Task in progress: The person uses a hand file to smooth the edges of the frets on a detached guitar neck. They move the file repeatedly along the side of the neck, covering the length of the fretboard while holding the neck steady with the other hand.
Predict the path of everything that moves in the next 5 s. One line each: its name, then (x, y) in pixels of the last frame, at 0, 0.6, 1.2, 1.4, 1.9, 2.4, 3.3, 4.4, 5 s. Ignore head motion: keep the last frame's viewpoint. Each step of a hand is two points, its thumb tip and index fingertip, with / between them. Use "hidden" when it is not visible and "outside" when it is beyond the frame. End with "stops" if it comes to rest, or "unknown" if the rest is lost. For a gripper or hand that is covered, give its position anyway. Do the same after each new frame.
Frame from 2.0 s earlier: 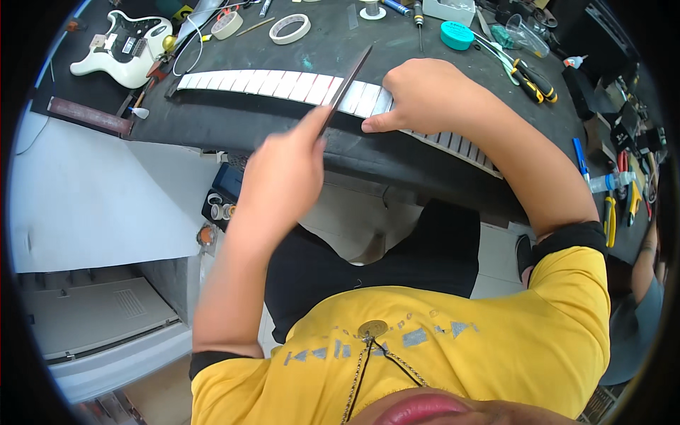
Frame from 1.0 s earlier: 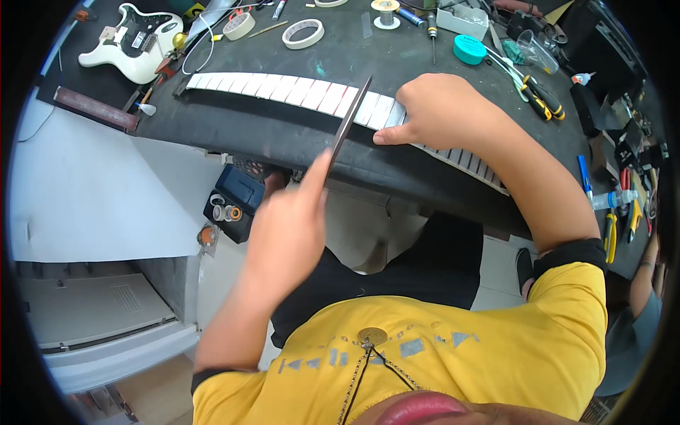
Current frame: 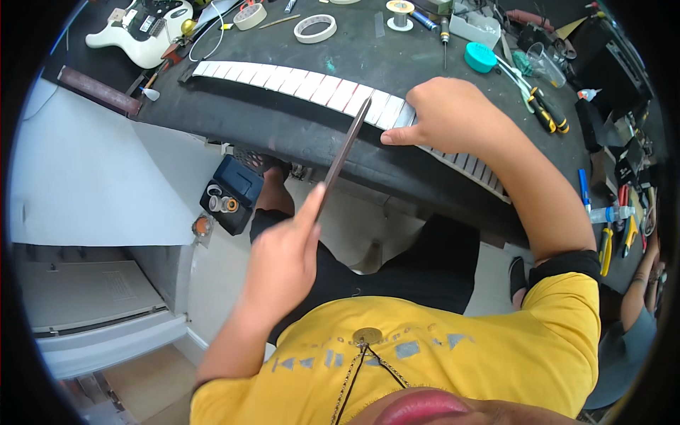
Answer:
metal hand file with dark handle: (329, 181) (347, 137) (359, 106) (361, 124) (369, 104) (321, 193) (363, 108) (366, 97) (371, 92)
left hand: (311, 229)/(320, 184) (324, 193)/(333, 152) (338, 156)/(346, 123) (339, 171)/(346, 133) (348, 147)/(354, 117) (305, 239)/(308, 201) (344, 151)/(352, 121) (346, 145)/(355, 114) (353, 138)/(358, 113)

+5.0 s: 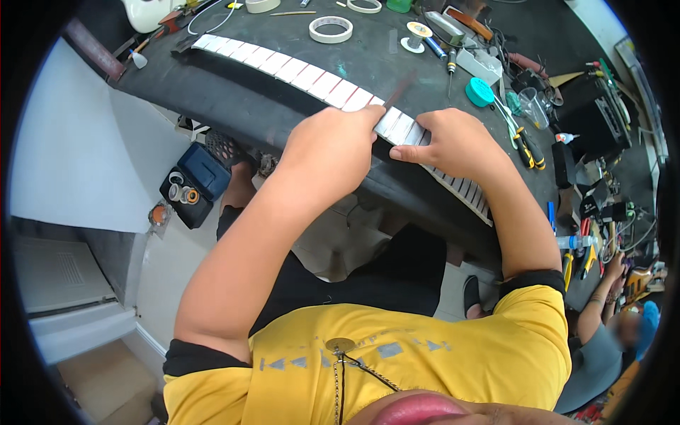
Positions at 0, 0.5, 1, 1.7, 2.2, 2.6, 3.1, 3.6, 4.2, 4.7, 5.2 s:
metal hand file with dark handle: (388, 104) (387, 102) (381, 107) (379, 125) (384, 112) (305, 208) (392, 101) (387, 98) (322, 208) (342, 170) (352, 155)
left hand: (361, 145)/(370, 121) (363, 141)/(372, 115) (356, 148)/(367, 122) (349, 169)/(362, 139) (360, 152)/(370, 125) (283, 258)/(294, 214) (363, 135)/(374, 112) (357, 134)/(370, 109) (305, 259)/(315, 210) (322, 207)/(331, 170) (330, 189)/(339, 156)

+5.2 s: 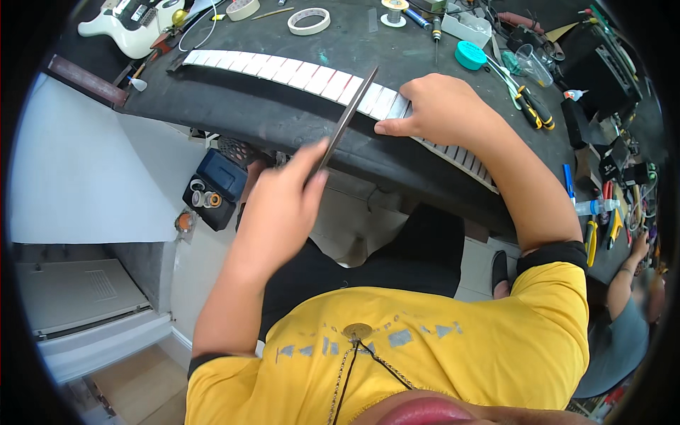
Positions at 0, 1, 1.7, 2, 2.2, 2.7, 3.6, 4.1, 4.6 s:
metal hand file with dark handle: (335, 139) (293, 193) (345, 84) (311, 137) (349, 79) (351, 78) (329, 114) (325, 121) (329, 124)
left hand: (318, 176)/(322, 142) (275, 236)/(285, 201) (305, 134)/(331, 93) (287, 186)/(305, 140) (317, 124)/(333, 90) (327, 116)/(336, 85) (303, 163)/(317, 122) (303, 168)/(316, 127) (307, 169)/(318, 129)
right hand: (378, 129)/(420, 117) (384, 125)/(426, 116) (397, 145)/(433, 123) (401, 145)/(430, 126) (403, 139)/(431, 124) stops

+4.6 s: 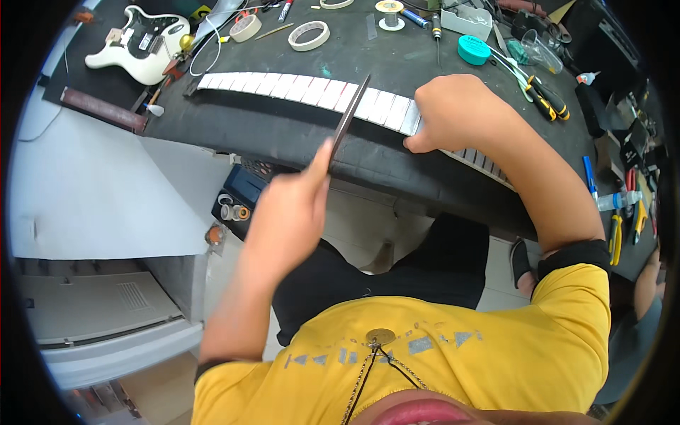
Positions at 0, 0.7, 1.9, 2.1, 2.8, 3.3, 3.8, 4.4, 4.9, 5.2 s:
metal hand file with dark handle: (338, 137) (356, 93) (333, 167) (347, 117) (355, 95) (357, 87) (359, 82) (316, 185) (355, 109) (338, 140)
left hand: (319, 182)/(327, 142) (338, 135)/(342, 103) (318, 214)/(326, 174) (328, 161)/(333, 125) (336, 134)/(341, 106) (336, 137)/(342, 108) (338, 122)/(345, 98) (300, 222)/(303, 185) (338, 141)/(341, 111) (321, 184)/(328, 148)

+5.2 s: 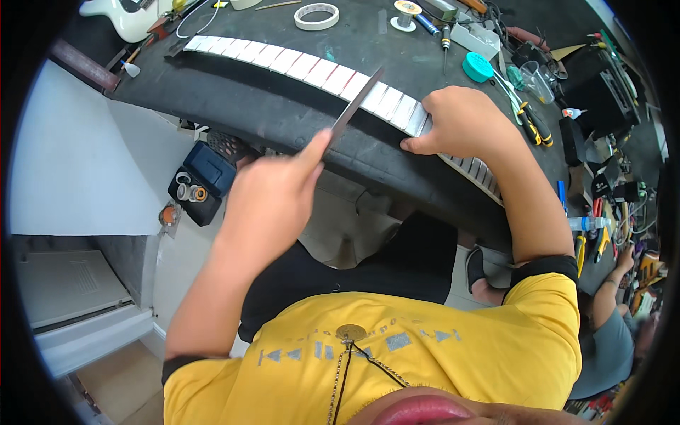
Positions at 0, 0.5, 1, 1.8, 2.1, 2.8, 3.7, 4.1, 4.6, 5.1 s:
metal hand file with dark handle: (338, 127) (328, 141) (315, 162) (370, 79) (321, 155) (365, 80) (298, 208) (327, 149) (308, 176) (308, 177)
left hand: (311, 171)/(326, 134) (302, 184)/(319, 143) (294, 205)/(309, 161) (343, 116)/(354, 87) (299, 199)/(313, 159) (341, 120)/(351, 94) (282, 249)/(290, 203) (306, 189)/(321, 148) (289, 210)/(306, 167) (292, 210)/(307, 167)

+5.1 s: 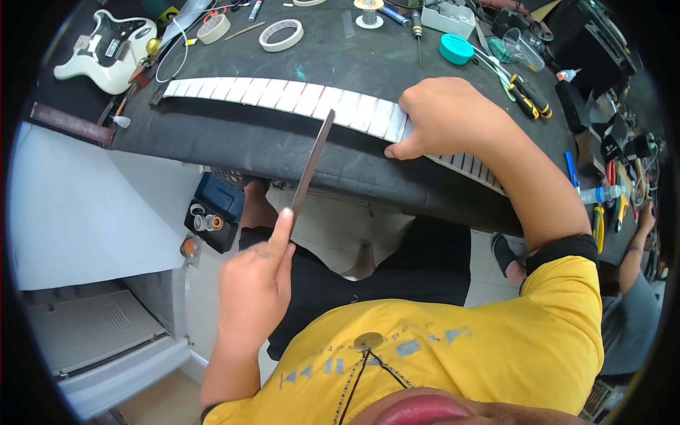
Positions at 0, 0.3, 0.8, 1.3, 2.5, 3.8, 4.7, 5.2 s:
metal hand file with dark handle: (297, 203) (340, 86) (291, 277) (326, 236) (325, 237) (212, 207) (212, 223) (195, 227)
left hand: (289, 237)/(293, 194) (325, 126)/(330, 101) (286, 308)/(283, 278) (319, 246)/(322, 241) (315, 251)/(318, 236) (210, 239)/(198, 220) (207, 230)/(210, 217) (199, 235)/(198, 214)
right hand: (399, 152)/(430, 129) (395, 150)/(427, 126) (408, 158)/(435, 119) (492, 189)/(522, 147) (470, 178)/(509, 140) (493, 175)/(517, 148) (493, 174)/(515, 151) (478, 176)/(509, 150)

